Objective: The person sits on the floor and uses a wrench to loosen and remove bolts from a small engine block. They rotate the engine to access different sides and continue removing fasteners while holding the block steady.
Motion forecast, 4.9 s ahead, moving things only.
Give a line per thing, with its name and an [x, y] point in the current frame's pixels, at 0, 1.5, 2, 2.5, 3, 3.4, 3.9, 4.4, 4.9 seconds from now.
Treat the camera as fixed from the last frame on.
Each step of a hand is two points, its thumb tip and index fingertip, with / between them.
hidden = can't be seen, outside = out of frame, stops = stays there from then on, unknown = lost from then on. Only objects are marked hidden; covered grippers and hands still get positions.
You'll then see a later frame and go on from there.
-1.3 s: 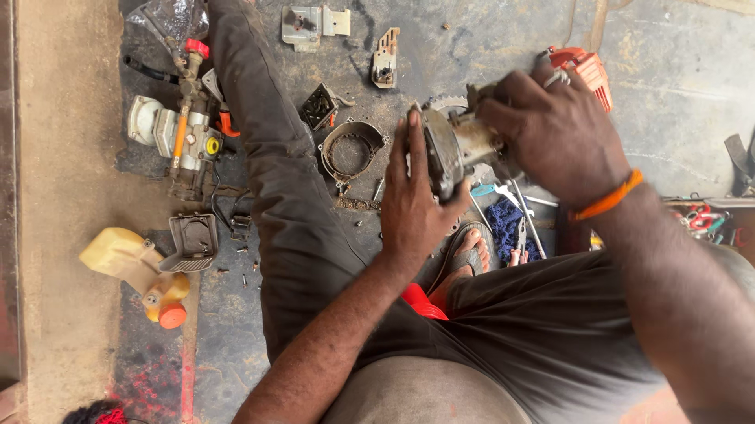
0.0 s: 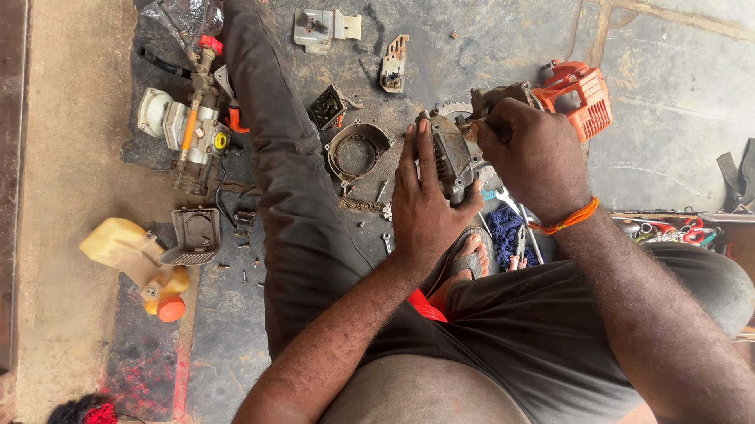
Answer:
thin metal hex key wrench: [468, 122] [477, 141] [475, 124] [474, 126] [473, 124] [468, 122] [465, 124] [468, 124] [474, 124]
right hand: [476, 128]/[492, 132] [474, 158]/[488, 139] [513, 138]/[490, 116] [484, 134]/[486, 122] [484, 135]/[497, 140] [478, 129]/[491, 136] [465, 138]/[487, 132] [487, 147]/[483, 124] [489, 136]/[490, 117]

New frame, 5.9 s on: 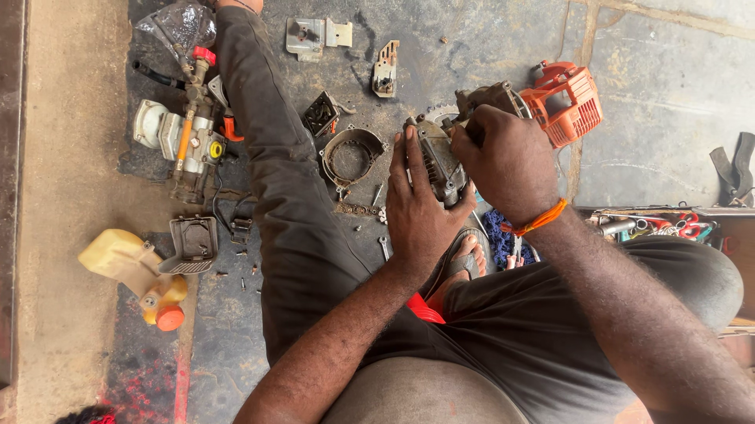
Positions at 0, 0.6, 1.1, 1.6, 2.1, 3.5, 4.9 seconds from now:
thin metal hex key wrench: hidden hidden hidden hidden [450, 130] [455, 126] [456, 155]
right hand: [455, 133]/[473, 138] [448, 132]/[466, 136] [458, 131]/[476, 136] [451, 132]/[471, 132] [450, 136]/[469, 132] [471, 131]/[470, 116] [454, 127]/[468, 140]

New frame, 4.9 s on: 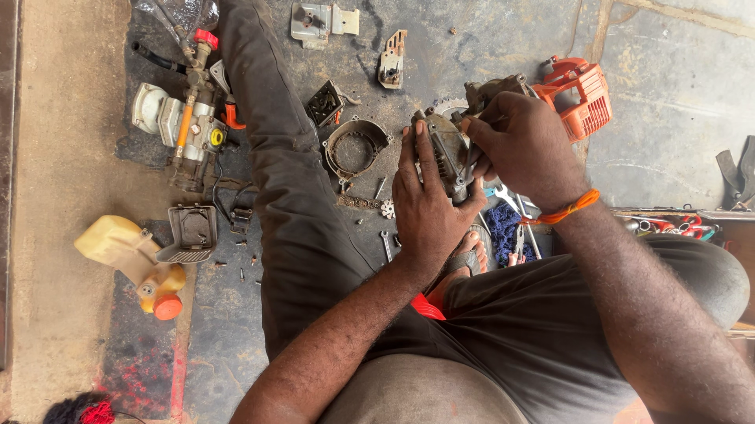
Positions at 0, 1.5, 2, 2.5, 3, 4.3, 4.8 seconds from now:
thin metal hex key wrench: [467, 151] hidden hidden [463, 124] [487, 145] [467, 117] [468, 118]
right hand: [467, 122]/[480, 136] [464, 124]/[479, 118] [466, 123]/[481, 116] [467, 130]/[477, 110] [488, 177]/[505, 85] [479, 120]/[487, 109] [482, 123]/[500, 119]

